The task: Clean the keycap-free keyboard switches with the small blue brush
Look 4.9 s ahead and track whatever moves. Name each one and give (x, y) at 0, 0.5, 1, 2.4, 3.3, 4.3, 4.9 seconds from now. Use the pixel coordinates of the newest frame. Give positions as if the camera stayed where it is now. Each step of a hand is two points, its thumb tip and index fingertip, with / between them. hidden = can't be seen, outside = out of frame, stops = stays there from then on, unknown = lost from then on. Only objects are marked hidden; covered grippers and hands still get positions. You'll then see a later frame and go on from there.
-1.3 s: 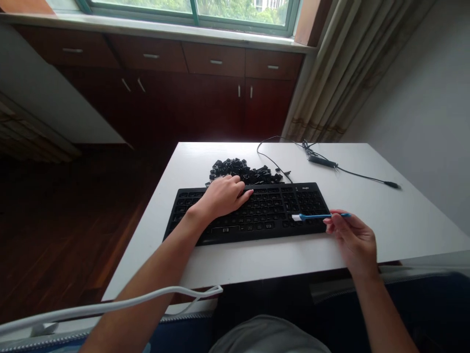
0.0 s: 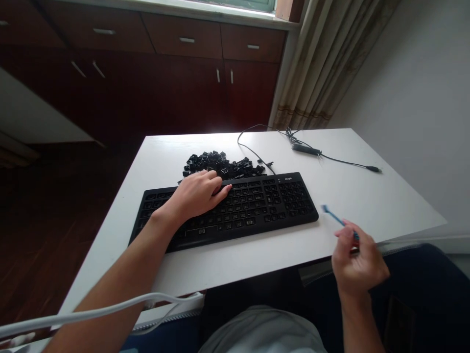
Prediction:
small blue brush: (340, 222) (359, 231) (358, 223) (335, 185) (315, 200) (292, 213) (287, 226)
right hand: (343, 231)/(345, 223) (353, 242)/(358, 233) (348, 239)/(356, 231) (341, 188)/(338, 183) (320, 211)/(318, 204) (291, 218)/(285, 211) (286, 230)/(278, 224)

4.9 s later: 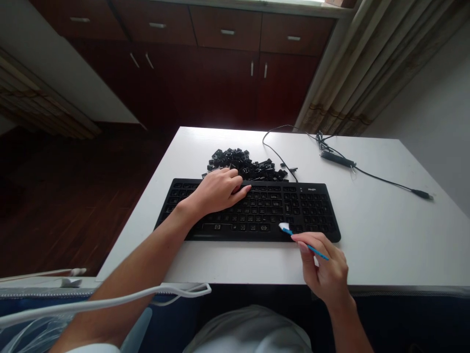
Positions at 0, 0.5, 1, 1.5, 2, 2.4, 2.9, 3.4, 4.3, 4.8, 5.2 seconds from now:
small blue brush: (304, 243) (317, 229) (309, 237) (303, 238) (306, 238) (311, 240) (326, 236) (314, 238) (314, 235) (330, 242) (325, 235)
right hand: (301, 246)/(294, 239) (313, 235)/(310, 223) (309, 241)/(300, 238) (303, 243)/(293, 235) (303, 239)/(298, 238) (308, 242)/(300, 241) (323, 235)/(316, 226) (312, 240)/(303, 237) (312, 236)/(305, 231) (326, 241)/(316, 238) (322, 237)/(314, 232)

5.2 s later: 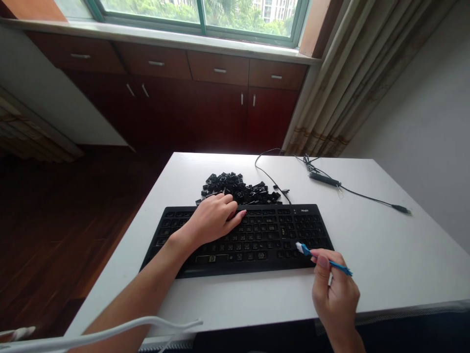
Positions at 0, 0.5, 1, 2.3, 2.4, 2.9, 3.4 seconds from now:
small blue brush: (323, 260) (313, 270) (323, 258) (324, 282) (357, 290) (340, 273) (328, 252)
right hand: (321, 261)/(313, 257) (310, 272)/(301, 272) (320, 262)/(315, 249) (324, 291)/(318, 275) (346, 291)/(344, 271) (338, 279)/(330, 264) (333, 254)/(323, 244)

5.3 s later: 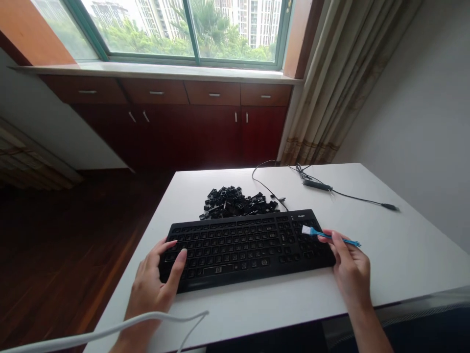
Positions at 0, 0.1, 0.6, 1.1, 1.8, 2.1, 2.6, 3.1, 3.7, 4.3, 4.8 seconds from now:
small blue brush: hidden (335, 237) (349, 238) (341, 239) (327, 237) (341, 230) (336, 234) (331, 228) (331, 235) (339, 245) (324, 229)
black keyboard without keycaps: (247, 248) (250, 247) (263, 245) stops
left hand: (182, 253)/(175, 241) (187, 254)/(179, 241) (203, 222)/(198, 215) (208, 206)/(209, 221) (200, 197)/(200, 211) (203, 199)/(204, 212) stops

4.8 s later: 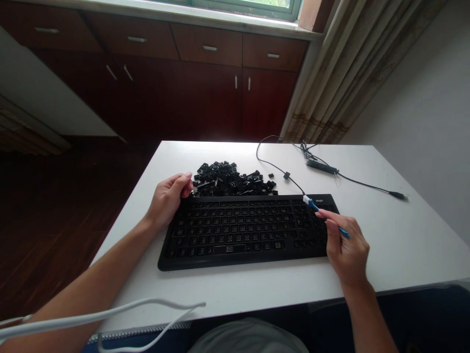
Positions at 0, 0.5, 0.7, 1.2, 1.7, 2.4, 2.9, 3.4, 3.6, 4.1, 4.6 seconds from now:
small blue brush: (326, 217) (318, 216) (335, 231) (325, 219) (340, 224) (340, 221) (311, 213) (275, 212) (279, 216) (286, 188) (319, 219)
right hand: (327, 223)/(321, 213) (321, 223)/(314, 214) (338, 229)/(327, 231) (329, 224)/(322, 218) (341, 223)/(332, 217) (341, 223)/(333, 214) (314, 213)/(306, 211) (276, 215)/(271, 211) (277, 213)/(274, 219) (284, 189)/(281, 186) (320, 221)/(313, 214)

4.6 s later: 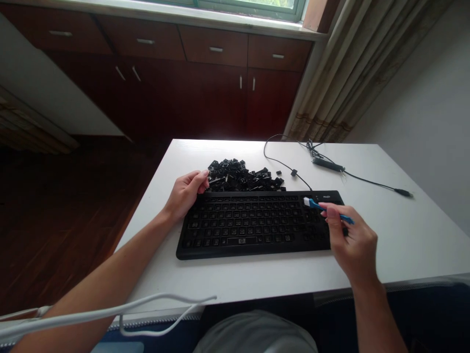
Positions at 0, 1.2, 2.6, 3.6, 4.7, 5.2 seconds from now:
small blue brush: (328, 211) (314, 241) (317, 241) (311, 237) stops
right hand: (330, 213)/(323, 206) (313, 242)/(306, 241) (315, 244)/(313, 238) (306, 240)/(307, 236) (309, 242)/(310, 237) (304, 242)/(304, 238)

